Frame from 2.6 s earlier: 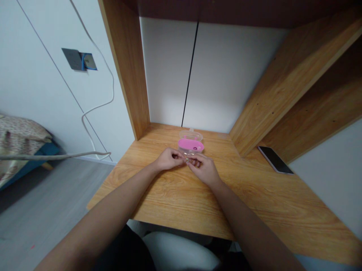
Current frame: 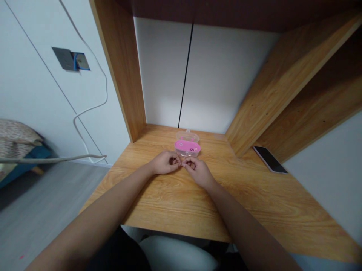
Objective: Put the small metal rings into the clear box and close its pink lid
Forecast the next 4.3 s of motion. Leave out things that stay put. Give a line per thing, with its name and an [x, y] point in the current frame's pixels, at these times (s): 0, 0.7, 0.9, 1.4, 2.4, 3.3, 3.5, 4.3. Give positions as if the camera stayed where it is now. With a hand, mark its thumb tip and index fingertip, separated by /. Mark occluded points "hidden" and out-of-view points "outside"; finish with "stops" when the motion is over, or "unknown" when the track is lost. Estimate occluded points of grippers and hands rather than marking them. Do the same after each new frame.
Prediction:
small metal ring: [181, 163] [185, 160] [185, 158] [187, 152] [185, 158] [185, 161] [185, 160] [185, 158]
left hand: [181, 165]/[179, 167] [187, 162]/[184, 164] [186, 160]/[184, 163] [181, 150]/[181, 152] [185, 159]/[184, 160] [186, 165]/[185, 163] [185, 162]/[184, 162] [185, 160]/[184, 161]
right hand: [183, 164]/[182, 164] [185, 161]/[185, 161] [185, 161]/[185, 161] [196, 151]/[195, 153] [185, 160]/[185, 158] [185, 161]/[185, 162] [184, 160]/[185, 161] [185, 160]/[184, 159]

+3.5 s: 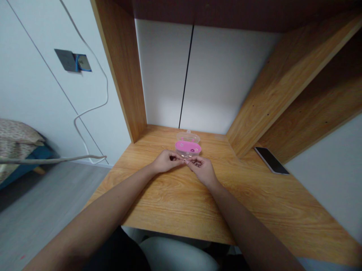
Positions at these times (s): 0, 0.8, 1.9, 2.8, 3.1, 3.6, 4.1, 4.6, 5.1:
clear plastic box with pink tray and lid: [188, 148] [188, 148] [187, 148] [189, 153] [189, 154] stops
small metal ring: [186, 160] [185, 159] [187, 158] [192, 156] [192, 156] hidden hidden hidden hidden
left hand: [186, 163]/[185, 163] [186, 161]/[185, 162] [184, 156]/[175, 136] [185, 165]/[183, 144] [185, 166]/[184, 145] [184, 164]/[182, 144] [183, 165]/[182, 144] [183, 164]/[178, 138] [184, 165]/[178, 137]
right hand: [185, 161]/[186, 162] [186, 161]/[185, 159] [188, 159]/[188, 159] [193, 157]/[192, 155] [195, 156]/[192, 154] [208, 151]/[203, 147] [218, 151]/[215, 148] [214, 148]/[211, 143] [214, 150]/[212, 141]

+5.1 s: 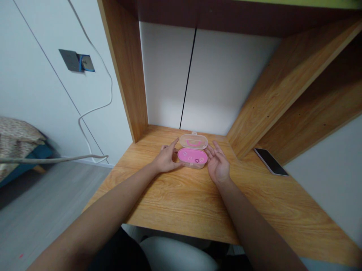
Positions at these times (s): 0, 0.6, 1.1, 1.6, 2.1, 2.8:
left hand: [185, 165]/[179, 138] [184, 164]/[185, 144] [184, 164]/[185, 146] [184, 165]/[185, 147] [184, 165]/[186, 147] [183, 163]/[183, 143]
right hand: [215, 150]/[213, 142] [203, 152]/[207, 145] [192, 160]/[196, 149] [189, 165]/[195, 150] [188, 165]/[195, 149] [192, 164]/[196, 146]

